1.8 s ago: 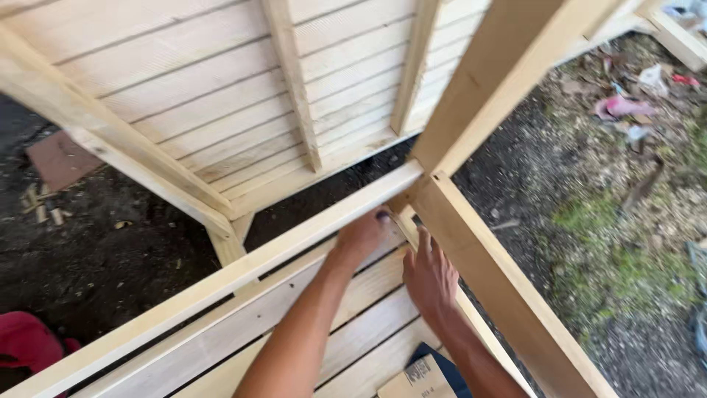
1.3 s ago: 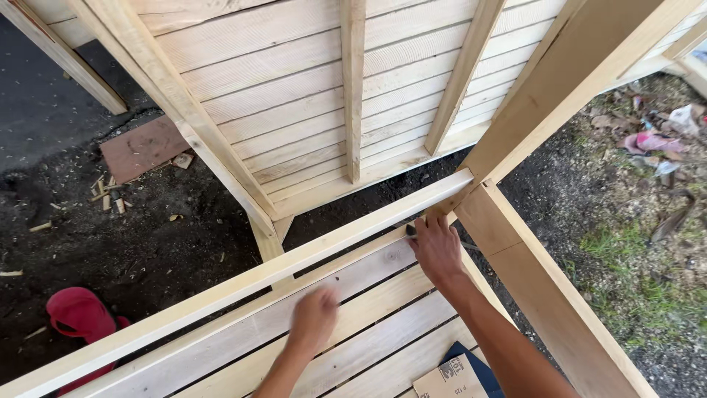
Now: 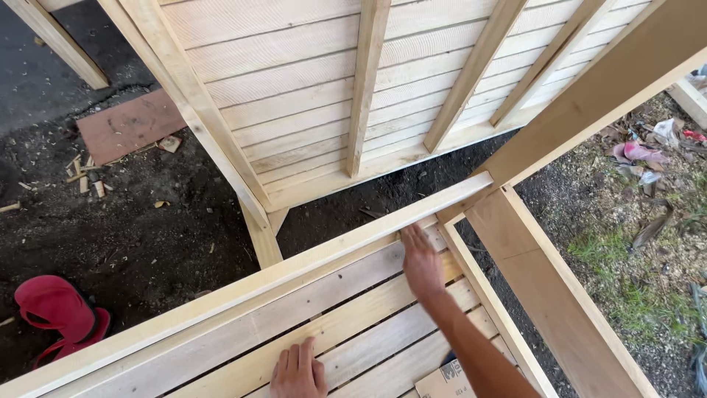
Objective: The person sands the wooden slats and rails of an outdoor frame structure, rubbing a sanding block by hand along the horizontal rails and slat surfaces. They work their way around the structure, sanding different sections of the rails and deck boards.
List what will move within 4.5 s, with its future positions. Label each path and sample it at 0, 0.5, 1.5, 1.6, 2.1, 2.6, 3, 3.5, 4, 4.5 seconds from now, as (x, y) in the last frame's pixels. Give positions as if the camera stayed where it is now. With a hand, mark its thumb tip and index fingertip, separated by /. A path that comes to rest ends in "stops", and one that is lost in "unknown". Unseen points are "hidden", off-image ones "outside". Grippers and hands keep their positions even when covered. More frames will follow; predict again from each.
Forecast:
small dark sanding pad: hidden hidden hidden hidden hidden hidden hidden (341, 256) (324, 269) hidden
left hand: (312, 360)/(310, 338) (315, 360)/(312, 337) (323, 355)/(316, 334) (331, 345)/(322, 328) (351, 353)/(334, 323) (353, 356)/(335, 325) (351, 319)/(342, 303) (338, 256)/(326, 254) (319, 262)/(315, 258) (329, 282)/(332, 255)
right hand: (417, 249)/(411, 228) (419, 255)/(405, 231) (423, 256)/(404, 217) (414, 254)/(396, 234) (393, 255)/(376, 229) (377, 263)/(362, 233) (358, 269)/(344, 252) (359, 235)/(347, 228) (357, 265)/(360, 242) (355, 267)/(358, 240)

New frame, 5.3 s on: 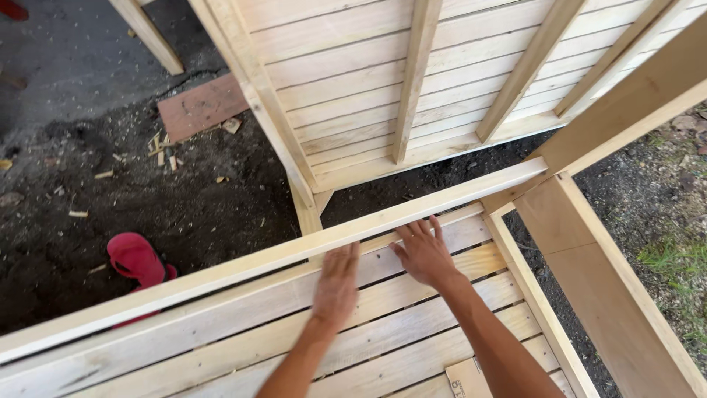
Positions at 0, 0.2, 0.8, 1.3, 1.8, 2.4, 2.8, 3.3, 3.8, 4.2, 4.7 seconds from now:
small dark sanding pad: hidden hidden hidden hidden hidden (352, 249) (370, 244) (333, 257) (362, 246) (339, 258) hidden
left hand: (341, 273)/(348, 242) (317, 282)/(319, 252) (320, 269)/(325, 248) (332, 270)/(337, 252) (352, 257)/(355, 248) (357, 266)/(345, 251) (374, 254)/(366, 232) (326, 268)/(330, 246) (361, 252)/(362, 234) (335, 266)/(338, 243) (302, 256)/(297, 245)
right hand: (393, 244)/(397, 224) (396, 245)/(400, 229) (398, 186)/(401, 195) (386, 179)/(399, 207) (385, 180)/(399, 208) (387, 181)/(400, 209) (386, 181)/(398, 208) (388, 180)/(402, 208) (384, 180)/(396, 207) (350, 196)/(400, 225) (270, 229)/(331, 248)

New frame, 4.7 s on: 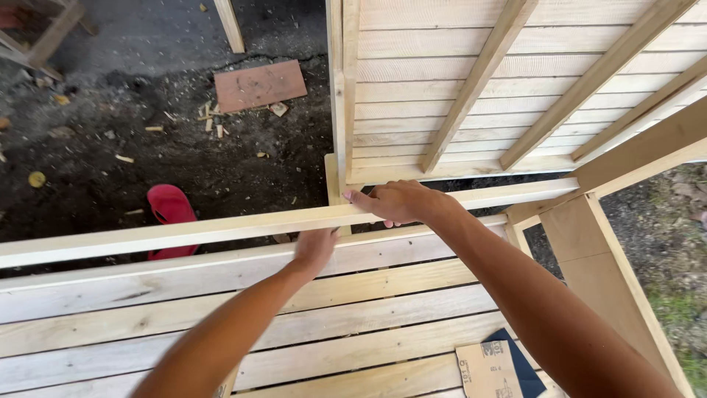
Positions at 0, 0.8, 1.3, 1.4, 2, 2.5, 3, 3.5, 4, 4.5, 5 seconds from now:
left hand: (345, 229)/(342, 220) (298, 229)/(295, 242) (272, 232)/(266, 242) (290, 223)/(285, 232) (276, 242)/(272, 246) (278, 243)/(274, 251) (247, 243)/(246, 246) (210, 238)/(212, 241) (193, 228)/(189, 229) (190, 238)/(184, 229) (167, 240)/(168, 248)
right hand: (347, 192)/(382, 222) (347, 194)/(388, 220) (335, 203)/(342, 201) (307, 268)/(309, 265) (296, 255)/(304, 240) (299, 254)/(310, 246) (293, 249)/(309, 242) (288, 252)/(312, 237) (284, 256)/(310, 235) (261, 255)/(277, 238) (220, 268)/(249, 237)

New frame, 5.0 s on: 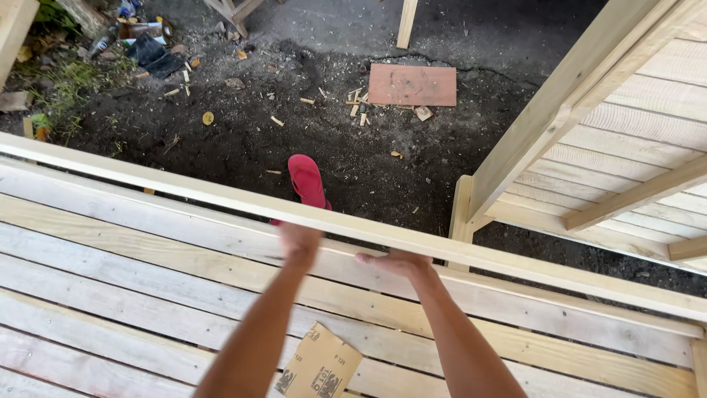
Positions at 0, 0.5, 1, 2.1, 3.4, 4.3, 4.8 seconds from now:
left hand: (317, 217)/(314, 224) (328, 227)/(325, 233) (328, 220)/(326, 224) (354, 249)/(346, 253) (295, 224)/(291, 231) (271, 212)/(273, 211) (259, 227)/(258, 231)
right hand: (358, 262)/(382, 238) (371, 268)/(389, 246) (376, 269)/(397, 265) (383, 266)/(396, 252) (383, 267)/(402, 252) (295, 249)/(332, 229) (294, 243)/(324, 225)

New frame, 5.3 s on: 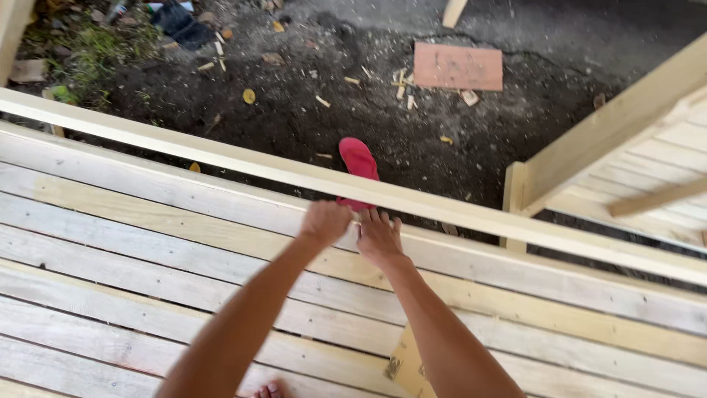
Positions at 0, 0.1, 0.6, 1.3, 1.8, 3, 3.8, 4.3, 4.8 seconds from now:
left hand: (347, 207)/(341, 218) (334, 203)/(331, 210) (318, 193)/(313, 205) (345, 195)/(342, 196) (325, 198)/(324, 202) (282, 190)/(279, 197) (292, 178)/(288, 180) (212, 154)/(201, 167) (219, 229)/(199, 237)
right hand: (358, 228)/(362, 215) (356, 227)/(363, 216) (355, 224)/(363, 220) (343, 229)/(359, 206) (341, 223)/(355, 206) (357, 214)/(360, 213) (370, 228)/(393, 224) (380, 225)/(395, 218) (345, 218)/(338, 205)

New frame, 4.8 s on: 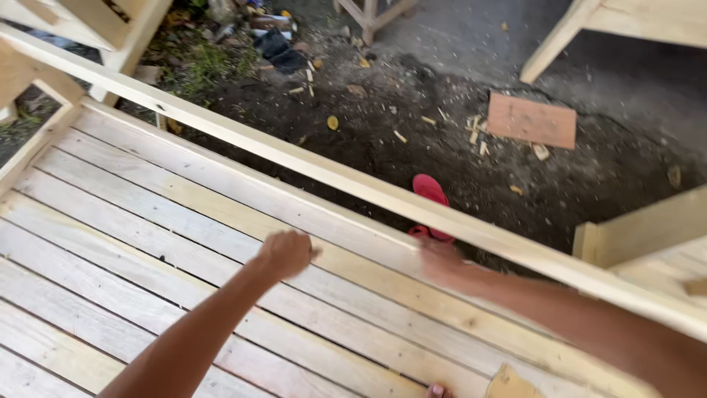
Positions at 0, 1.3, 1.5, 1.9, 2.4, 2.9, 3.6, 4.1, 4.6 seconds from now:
small dark sanding pad: hidden (309, 247) (311, 245) (353, 248) (363, 235) (358, 231) (340, 220) (323, 215) (326, 217)
left hand: (322, 251)/(300, 255) (297, 248)/(305, 238) (308, 245)/(306, 241) (332, 252)/(339, 242) (295, 214)/(293, 186) (302, 208)/(297, 188) (290, 211)/(288, 189) (242, 238)/(231, 216) (239, 245)/(229, 221)
right hand: (431, 257)/(422, 242) (362, 233)/(383, 231) (335, 248)/(340, 218) (365, 249)/(365, 246) (365, 256)/(370, 230) (367, 252)/(362, 222) (339, 236)/(346, 210) (332, 237)/(329, 206) (336, 237)/(330, 206)

